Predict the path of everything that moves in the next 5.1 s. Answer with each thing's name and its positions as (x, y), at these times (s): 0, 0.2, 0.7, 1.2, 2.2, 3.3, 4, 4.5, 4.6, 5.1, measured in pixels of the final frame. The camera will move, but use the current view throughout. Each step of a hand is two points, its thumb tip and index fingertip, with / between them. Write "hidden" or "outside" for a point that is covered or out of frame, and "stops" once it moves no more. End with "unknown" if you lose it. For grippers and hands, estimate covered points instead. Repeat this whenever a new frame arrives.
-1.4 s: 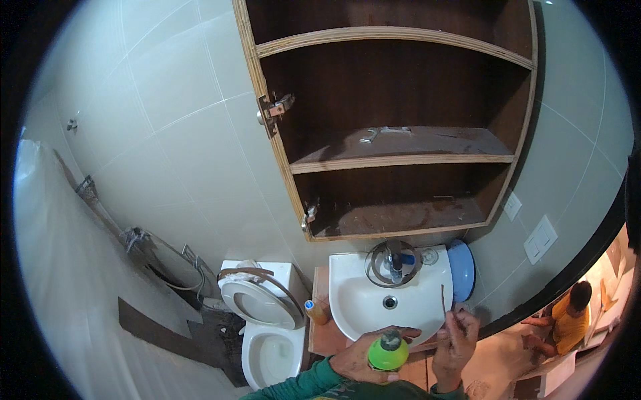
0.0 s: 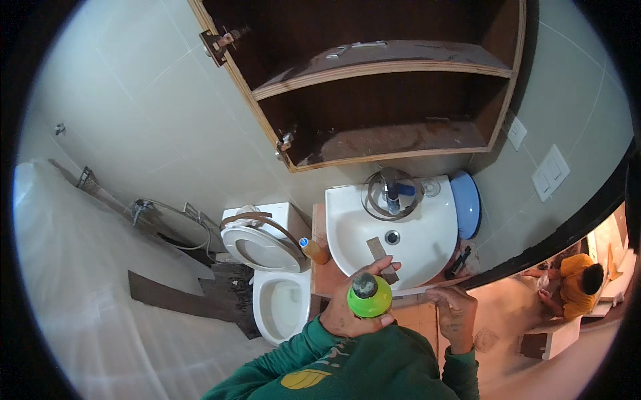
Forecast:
green plastic soda bottle: (370, 296) (365, 300) (409, 289) (400, 309) (385, 277) hidden hidden hidden hidden hidden
small brown laminate strip: (382, 259) (373, 252) (417, 231) (406, 250) (367, 236) (304, 217) (310, 212) (318, 206) (317, 204) hidden
left hand: (395, 323)/(386, 257) (388, 322)/(378, 253) (434, 300)/(425, 234) (420, 326)/(417, 253) (414, 302)/(382, 233) (318, 251)/(308, 225) (317, 224)/(316, 216) (318, 228)/(318, 230) stops
right hand: (436, 297)/(435, 289) (423, 303)/(424, 293) (390, 318)/(380, 306) (377, 339)/(375, 318) (416, 315)/(381, 287) unknown

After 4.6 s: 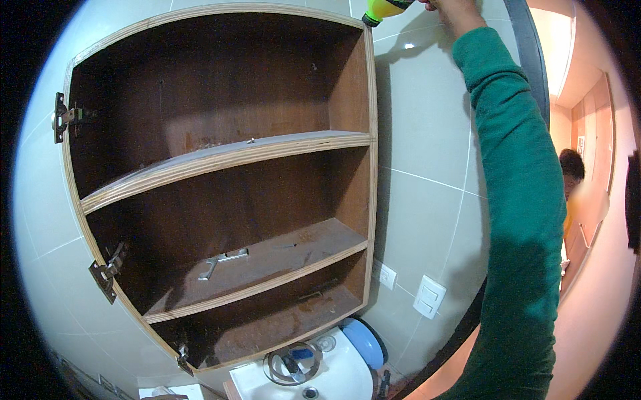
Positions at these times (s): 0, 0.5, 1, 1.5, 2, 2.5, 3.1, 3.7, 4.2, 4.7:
green plastic soda bottle: (393, 5) (393, 5) (407, 9) (387, 12) (415, 15) (419, 28) (418, 35) (397, 37) (375, 33) (433, 87)
left hand: outside outside outside outside outside outside outside outside (258, 399)/(255, 399) outside
right hand: outside outside outside outside outside/(443, 1) outside/(436, 17) (427, 3)/(439, 30) outside/(434, 9) outside/(437, 2) (435, 58)/(440, 78)

